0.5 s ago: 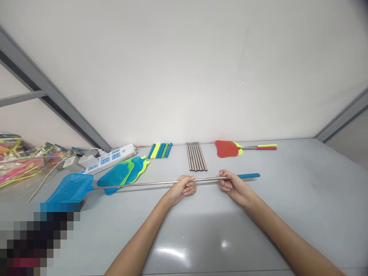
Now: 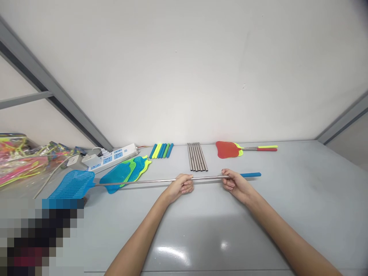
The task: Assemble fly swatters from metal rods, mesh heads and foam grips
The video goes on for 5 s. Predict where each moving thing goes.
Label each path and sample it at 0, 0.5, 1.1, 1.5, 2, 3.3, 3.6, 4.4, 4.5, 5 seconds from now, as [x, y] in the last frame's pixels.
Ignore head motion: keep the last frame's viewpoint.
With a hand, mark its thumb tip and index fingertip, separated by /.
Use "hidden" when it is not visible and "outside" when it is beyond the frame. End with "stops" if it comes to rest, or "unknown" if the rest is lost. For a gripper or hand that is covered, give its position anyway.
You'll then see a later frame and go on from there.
left hand: [193, 175]/[183, 185] [191, 175]/[181, 184] [186, 173]/[176, 182] [184, 173]/[175, 183] [180, 173]/[170, 182] stops
right hand: [225, 174]/[224, 174] [228, 172]/[226, 171] [228, 171]/[227, 170] [228, 171]/[227, 169] [233, 169]/[232, 167] [238, 167]/[236, 164] [238, 167]/[236, 163] stops

